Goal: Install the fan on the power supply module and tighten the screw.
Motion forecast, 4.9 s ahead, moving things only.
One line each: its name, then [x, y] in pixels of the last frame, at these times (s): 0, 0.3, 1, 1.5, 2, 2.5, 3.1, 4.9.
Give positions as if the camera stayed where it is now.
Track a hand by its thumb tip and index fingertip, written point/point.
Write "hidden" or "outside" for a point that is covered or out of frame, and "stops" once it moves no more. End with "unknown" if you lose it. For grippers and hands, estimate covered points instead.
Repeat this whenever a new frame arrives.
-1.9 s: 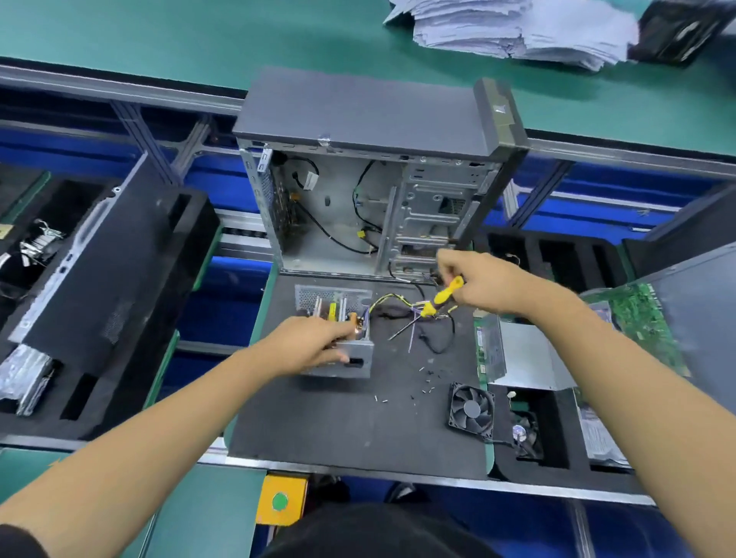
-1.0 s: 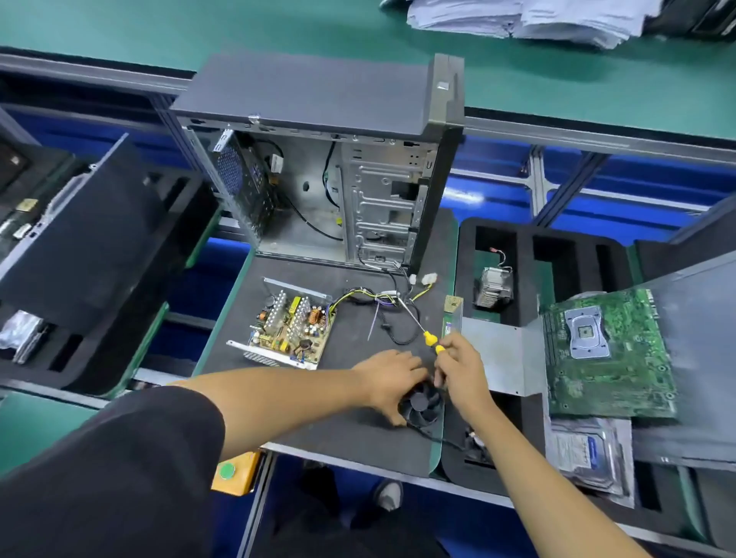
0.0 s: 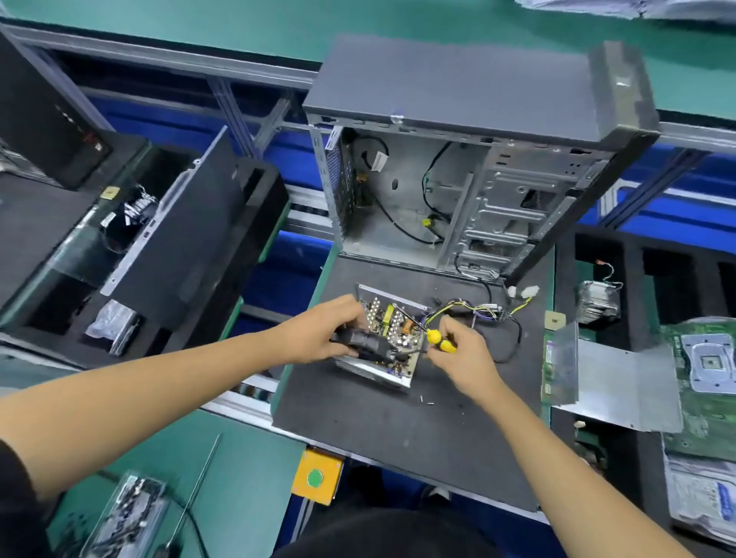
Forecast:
silver power supply module: [385, 335] [385, 335] [385, 335] [385, 335] [385, 335] [385, 335] [385, 335] [380, 352]
yellow-handled screwdriver: [432, 336] [425, 338] [423, 343] [412, 338] [412, 337] [404, 341] [415, 338] [444, 369]
black square cooling fan: [368, 344] [354, 343] [354, 352] [356, 340] [358, 338] [364, 350] [364, 360] hidden
left hand: [354, 353]/[360, 330] [344, 357]/[355, 336] [324, 355]/[344, 357] [351, 346]/[360, 324] [357, 347]/[366, 328] [360, 368]/[375, 344] [359, 364]/[372, 354] unknown
right hand: [431, 354]/[450, 347] [424, 351]/[440, 350] [423, 352]/[432, 351] [417, 353]/[422, 350] [414, 356]/[418, 351] [408, 360]/[416, 353] [412, 351]/[420, 353] [441, 375]/[446, 376]

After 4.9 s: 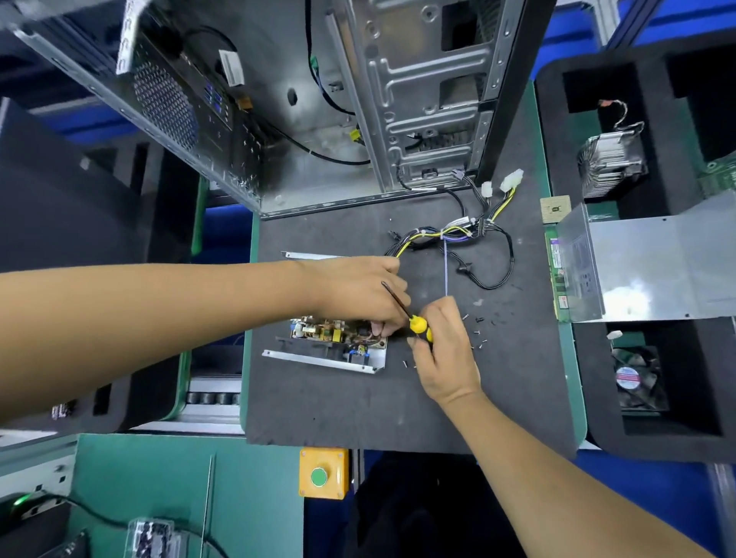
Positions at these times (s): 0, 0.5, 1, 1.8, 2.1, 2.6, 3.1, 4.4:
silver power supply module: [333, 329] [328, 312] [334, 306] [335, 305] stops
yellow-handled screwdriver: [417, 324] [415, 323] [396, 323] stops
right hand: [416, 334]/[423, 333] [414, 334]/[423, 333] [403, 339]/[403, 329] [400, 337]/[416, 335] [401, 335]/[416, 334] [401, 338]/[417, 334] [401, 338]/[416, 334] [402, 338]/[401, 331]

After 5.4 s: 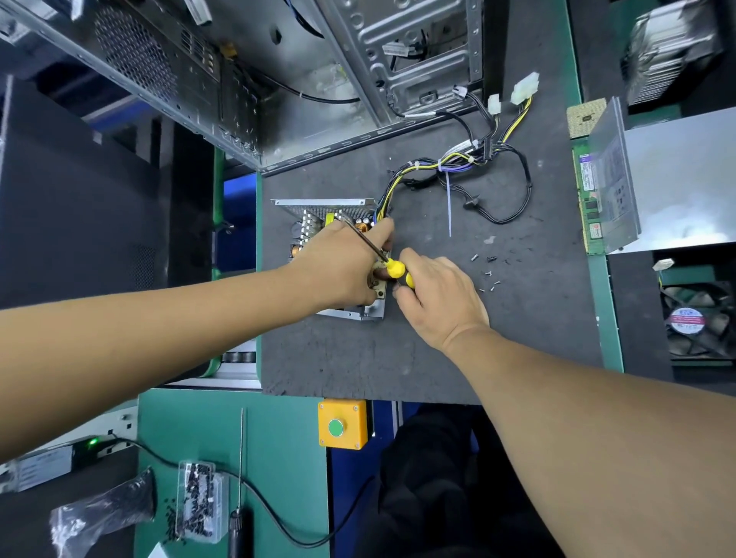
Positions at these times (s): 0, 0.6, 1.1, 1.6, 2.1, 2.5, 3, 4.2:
silver power supply module: [327, 253] [327, 253] [327, 252] [337, 256] [336, 257] [336, 261] [304, 244] [294, 237]
yellow-handled screwdriver: [394, 268] [396, 268] [396, 268] [397, 268] [388, 289] [401, 276] [345, 156] [344, 123]
left hand: [373, 283]/[384, 241] [369, 273]/[382, 242] [370, 273]/[383, 254] [317, 308]/[316, 284] [314, 313]/[315, 288] [309, 291]/[314, 272] [278, 199]/[281, 225] [267, 175]/[284, 204]
right hand: [400, 285]/[410, 276] [400, 283]/[410, 277] [402, 285]/[407, 277] [402, 282]/[410, 280] [396, 301]/[398, 292] [407, 290]/[396, 282] [347, 171]/[364, 193] [363, 152]/[344, 162]

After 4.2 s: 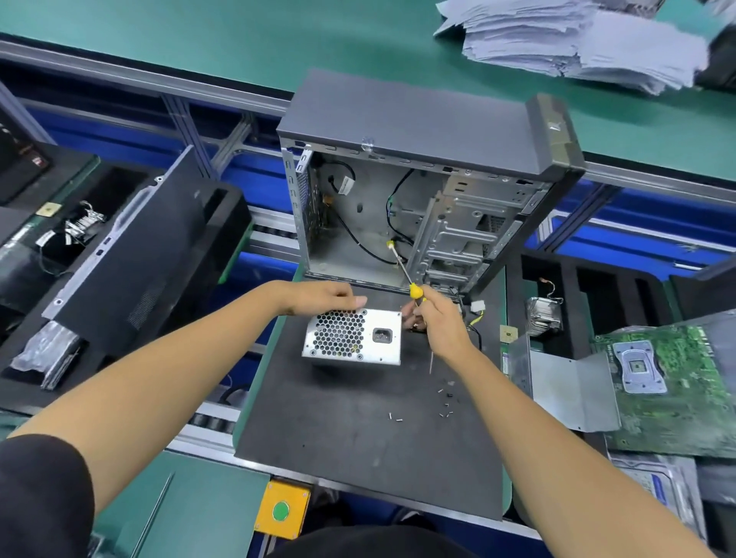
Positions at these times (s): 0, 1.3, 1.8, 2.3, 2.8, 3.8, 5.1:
yellow-handled screwdriver: [415, 291] [496, 346] [480, 301] [429, 285] [416, 281] [418, 278] [411, 288]
small screw: hidden hidden [426, 272] [368, 275] [358, 276] [352, 285] [361, 310]
left hand: [370, 300]/[355, 314] [447, 395]/[450, 383] [426, 287]/[420, 283] [363, 271]/[363, 271] [355, 276]/[354, 275] [349, 270]/[352, 287] [363, 305]/[355, 321]
right hand: [419, 310]/[406, 310] [502, 364]/[491, 367] [494, 310]/[489, 322] [448, 291]/[439, 297] [432, 286]/[431, 294] [438, 280]/[441, 272] [426, 283]/[428, 271]

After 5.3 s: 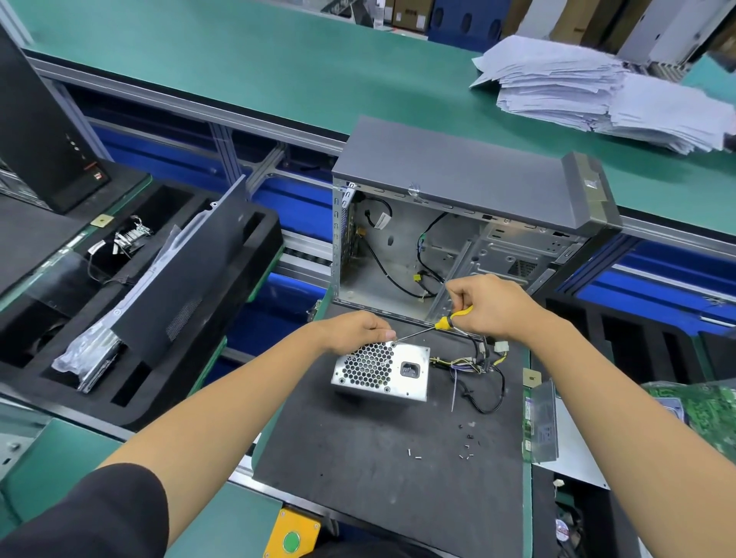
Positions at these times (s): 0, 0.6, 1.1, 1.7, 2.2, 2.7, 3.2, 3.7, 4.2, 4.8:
yellow-handled screwdriver: [442, 324] [436, 319] [419, 313] [406, 312] [405, 314] [399, 316] [400, 314] [402, 313] [405, 316] [393, 319]
right hand: [455, 321]/[459, 309] [443, 319]/[452, 304] [429, 307]/[436, 297] [414, 309]/[413, 303] [419, 302]/[408, 296] [403, 295]/[391, 289] [401, 295]/[381, 289] [405, 293]/[376, 281] [418, 297]/[417, 293] [411, 297]/[404, 310]

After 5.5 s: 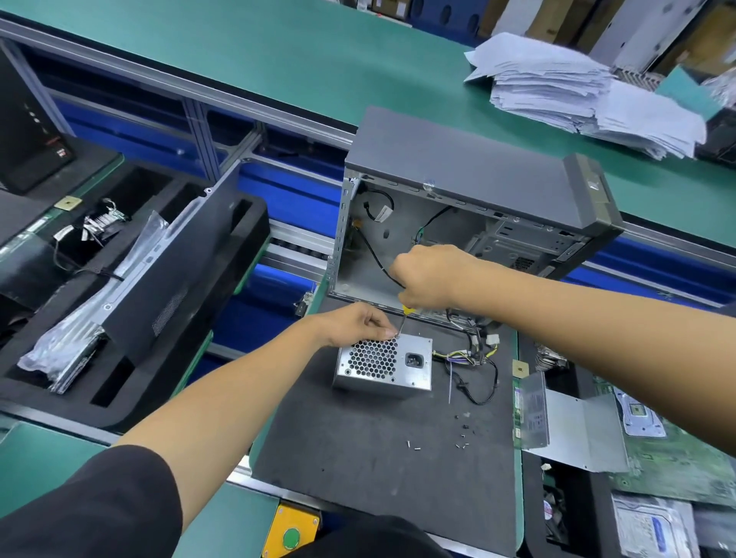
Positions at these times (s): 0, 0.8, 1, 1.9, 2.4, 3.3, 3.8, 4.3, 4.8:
right hand: [409, 286]/[418, 284] [427, 293]/[421, 299] [422, 297]/[422, 294] [423, 293]/[431, 285] [413, 290]/[415, 285] [426, 291]/[414, 301] [421, 292]/[419, 282] [438, 293]/[426, 296] [429, 295]/[425, 291]

